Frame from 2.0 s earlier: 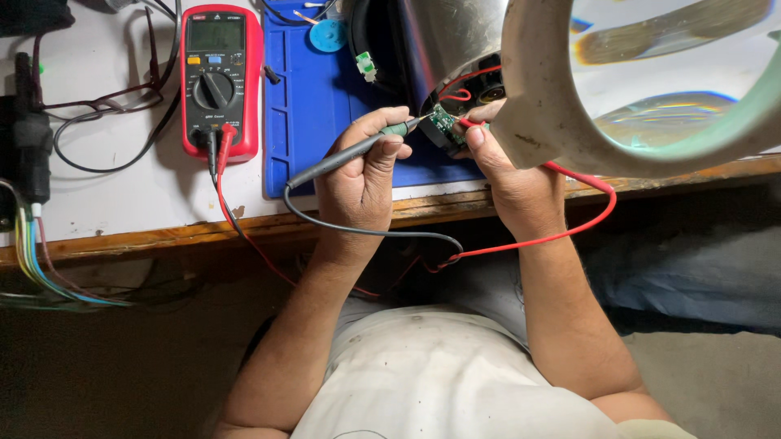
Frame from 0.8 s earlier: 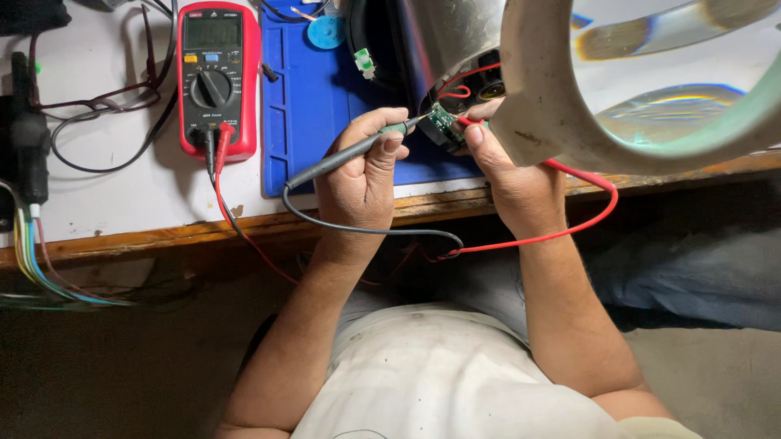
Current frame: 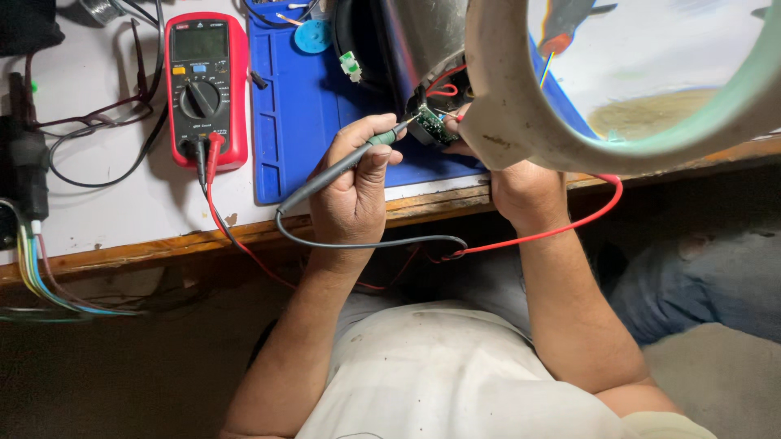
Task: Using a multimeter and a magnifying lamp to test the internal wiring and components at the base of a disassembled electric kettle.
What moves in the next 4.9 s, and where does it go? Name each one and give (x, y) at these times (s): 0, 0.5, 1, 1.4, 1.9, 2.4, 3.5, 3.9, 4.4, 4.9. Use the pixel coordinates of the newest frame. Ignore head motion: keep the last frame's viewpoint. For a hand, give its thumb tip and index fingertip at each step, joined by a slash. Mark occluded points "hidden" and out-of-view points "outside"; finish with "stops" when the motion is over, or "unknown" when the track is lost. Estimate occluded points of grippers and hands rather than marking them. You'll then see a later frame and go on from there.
black multimeter probe: (340, 167) (358, 194) (380, 171) (395, 188) (441, 214) (443, 227) (423, 205) (403, 221) (366, 251) (351, 245)
red multimeter probe: (459, 118) (592, 182) (609, 197) (583, 215) (516, 222) (596, 189) (515, 211) (545, 229) (550, 224) (554, 223)
small green circuit board: (431, 122) (429, 125) (416, 116) hidden hidden hidden (441, 141) (435, 160) (428, 182) (428, 172)
black plastic switch cover: (423, 134) hidden hidden hidden hidden hidden (433, 137) (422, 152) (408, 170) (402, 158)
left hand: (385, 151)/(393, 128) (389, 154)/(382, 141) (424, 140)/(387, 127) (424, 150)/(399, 139) (422, 163)/(432, 168) (459, 182)/(461, 185) (423, 163)/(420, 156) (423, 178)/(404, 152) (391, 194)/(391, 173) (396, 179)/(395, 193)
right hand: (463, 134)/(464, 123) (468, 139)/(468, 138) (471, 152)/(469, 162) (468, 153)/(452, 157) (463, 170)/(446, 164) (477, 147)/(472, 132) (462, 160)/(453, 139) (455, 166)/(425, 153) (514, 161)/(490, 143) (493, 176)/(490, 166)

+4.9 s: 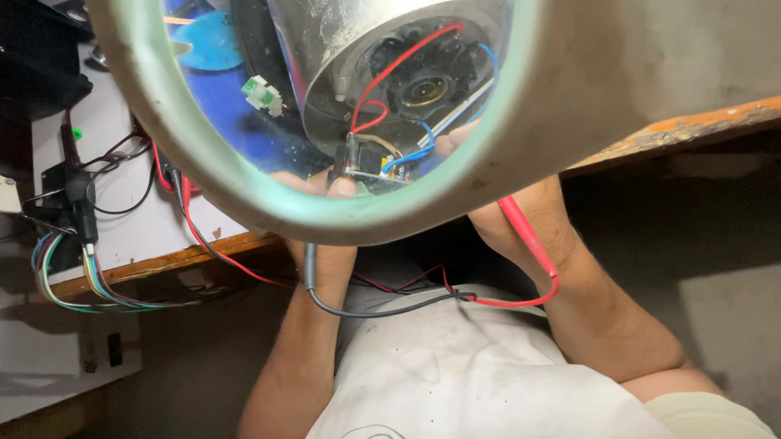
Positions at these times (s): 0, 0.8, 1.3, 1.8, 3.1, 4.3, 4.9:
black multimeter probe: (310, 256) (276, 218) (279, 208) (287, 195) (283, 194) (292, 199) (364, 227)
red multimeter probe: (517, 222) (464, 234) (459, 239) (445, 235) (434, 233) (428, 226) (429, 220)
left hand: (352, 183)/(356, 197) (333, 174)/(326, 174) (337, 156)/(321, 150) (343, 145)/(325, 152) (343, 158)/(323, 156) (348, 151)/(328, 158) (370, 170)/(349, 176)
right hand: (438, 174)/(440, 161) (416, 186)/(427, 209) (410, 183)/(423, 206) (403, 180)/(418, 202) (396, 166)/(418, 187) (402, 155)/(421, 179) (408, 153)/(414, 159)

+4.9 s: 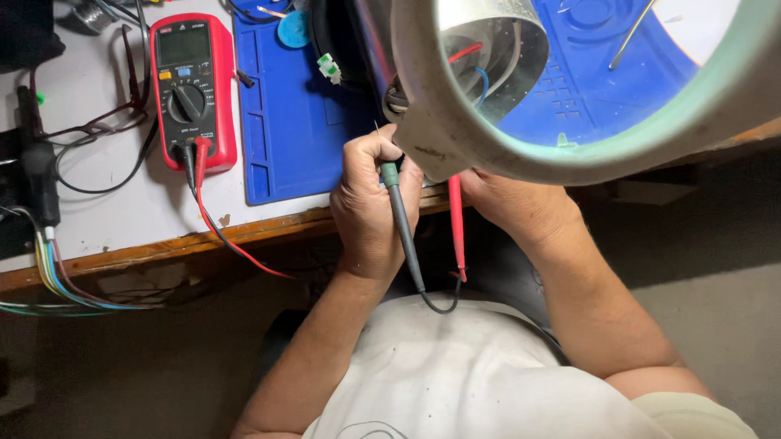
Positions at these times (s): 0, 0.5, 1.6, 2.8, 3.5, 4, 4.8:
black multimeter probe: (399, 216) (401, 213) (369, 204) (419, 219) (303, 217) (324, 184) (279, 105)
red multimeter probe: (456, 213) (462, 210) (492, 203) (482, 186) (485, 186) (481, 187) (481, 190)
small green circuit board: hidden (410, 125) hidden (430, 134) stops
black plastic switch cover: hidden (406, 136) (382, 133) (329, 133) (329, 133) (348, 136) (294, 65)
left hand: (409, 160)/(391, 163) (416, 159)/(394, 163) (391, 160)/(359, 153) (419, 176)/(406, 154) (309, 166)/(304, 163) (306, 148)/(327, 144) (217, 69)/(247, 67)
right hand: (444, 148)/(444, 156) (440, 149)/(444, 150) (443, 145)/(452, 145) (447, 149)/(454, 120) (450, 145)/(459, 114) (449, 147)/(456, 116) (449, 145)/(453, 118)

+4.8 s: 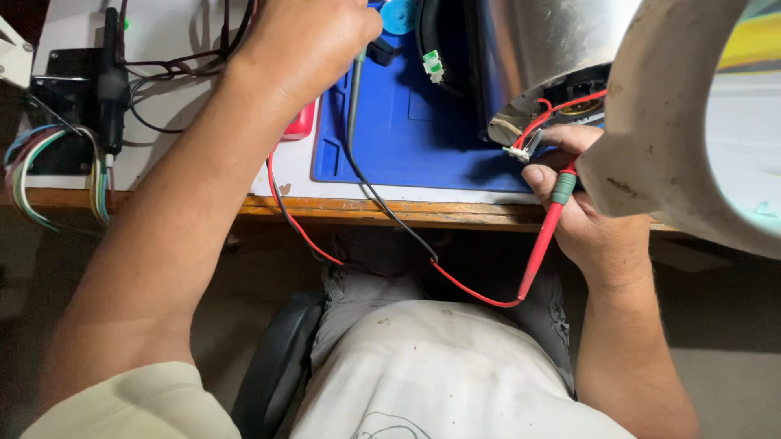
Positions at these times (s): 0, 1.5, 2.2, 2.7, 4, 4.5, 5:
black multimeter probe: (355, 88) (395, 166) stops
red multimeter probe: (550, 222) (608, 205) (624, 288) (582, 210) (531, 223) (525, 215) (530, 211)
small green circuit board: (517, 154) (522, 151) (529, 153) (536, 154) hidden hidden hidden
left hand: (306, 38)/(335, 43) (506, 196)/(479, 152) (531, 198)/(503, 158) (532, 163)/(533, 113) (474, 148)/(499, 154) (506, 160)/(510, 154) (501, 144)/(512, 126)
right hand: (531, 170)/(539, 144) (573, 145)/(591, 154) (552, 192)/(545, 149) (549, 158)/(548, 166) (526, 167)/(539, 158) (537, 160)/(534, 156) (553, 163)/(534, 152)

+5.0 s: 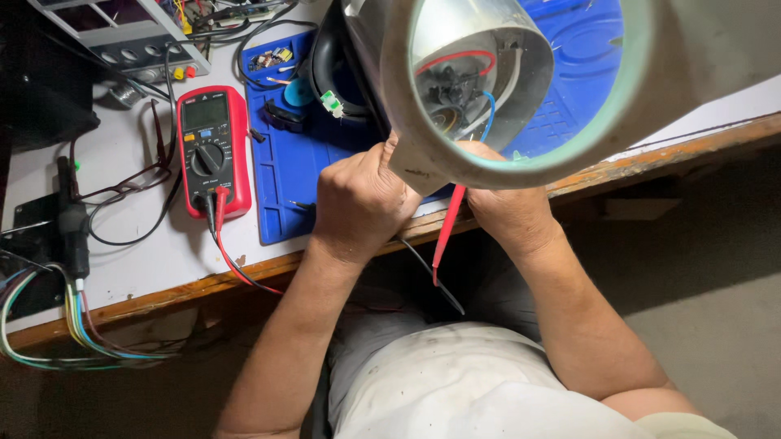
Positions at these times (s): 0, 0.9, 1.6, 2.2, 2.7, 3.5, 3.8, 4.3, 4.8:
black multimeter probe: (307, 207) (307, 207) (307, 207) (307, 207) (307, 207) (307, 207) (307, 207) (307, 207) (375, 226)
red multimeter probe: (454, 210) (450, 209) (443, 213) (442, 215) (434, 219) (481, 247) (561, 227) (554, 214) (538, 217)
left hand: (399, 164)/(401, 147) (433, 177)/(411, 124) (384, 160)/(383, 180) (377, 158)/(374, 180) (387, 157)/(367, 181) (374, 164)/(359, 189) (394, 166)/(364, 186) (380, 164)/(364, 190) (369, 237)/(357, 224)
right hand: (455, 166)/(439, 161) (474, 178)/(451, 169) (433, 173)/(445, 164) (454, 171)/(457, 179) (459, 174)/(457, 187) (436, 218)/(455, 186) (473, 196)/(462, 189) (470, 186)/(468, 186) (447, 196)/(471, 203)

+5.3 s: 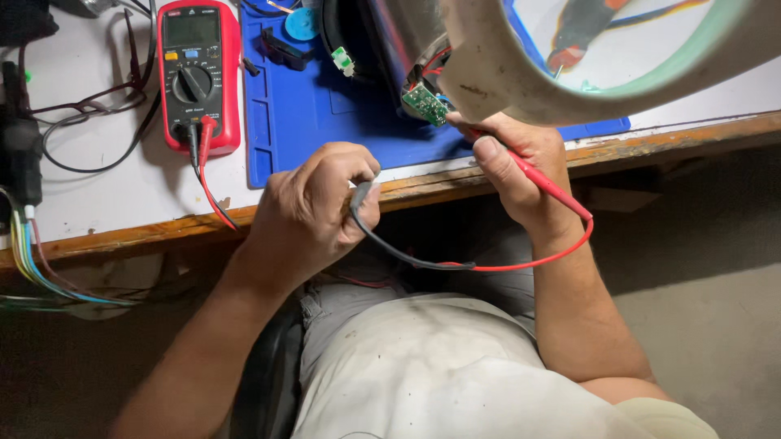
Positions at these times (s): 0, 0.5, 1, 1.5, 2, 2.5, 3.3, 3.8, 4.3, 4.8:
black multimeter probe: (361, 193) (372, 183) (387, 167) (386, 164) (391, 165) (394, 161) (397, 165) (404, 166) (388, 167) (366, 175)
red multimeter probe: (531, 173) (512, 165) (505, 163) (508, 164) (512, 164) (509, 173) (505, 172) (499, 164) (509, 166) (541, 167)
small green circuit board: (425, 105) (425, 105) (411, 91) (411, 90) (416, 94) (416, 96) (423, 103) stops
left hand: (376, 188)/(364, 183) (420, 162)/(413, 127) (429, 144)/(423, 117) (431, 142)/(422, 116) (433, 143)/(424, 118) (433, 143)/(424, 116) (436, 150)/(424, 117) (433, 154)/(423, 120) (432, 151)/(422, 119) (408, 146)/(405, 124)
right hand: (478, 149)/(451, 126) (452, 151)/(456, 137) (449, 144)/(448, 121) (448, 146)/(450, 121) (450, 145)/(461, 141) (448, 149)/(455, 136) (467, 153)/(449, 146) (453, 147)/(461, 133) (457, 145)/(465, 131) (479, 135)/(476, 115)

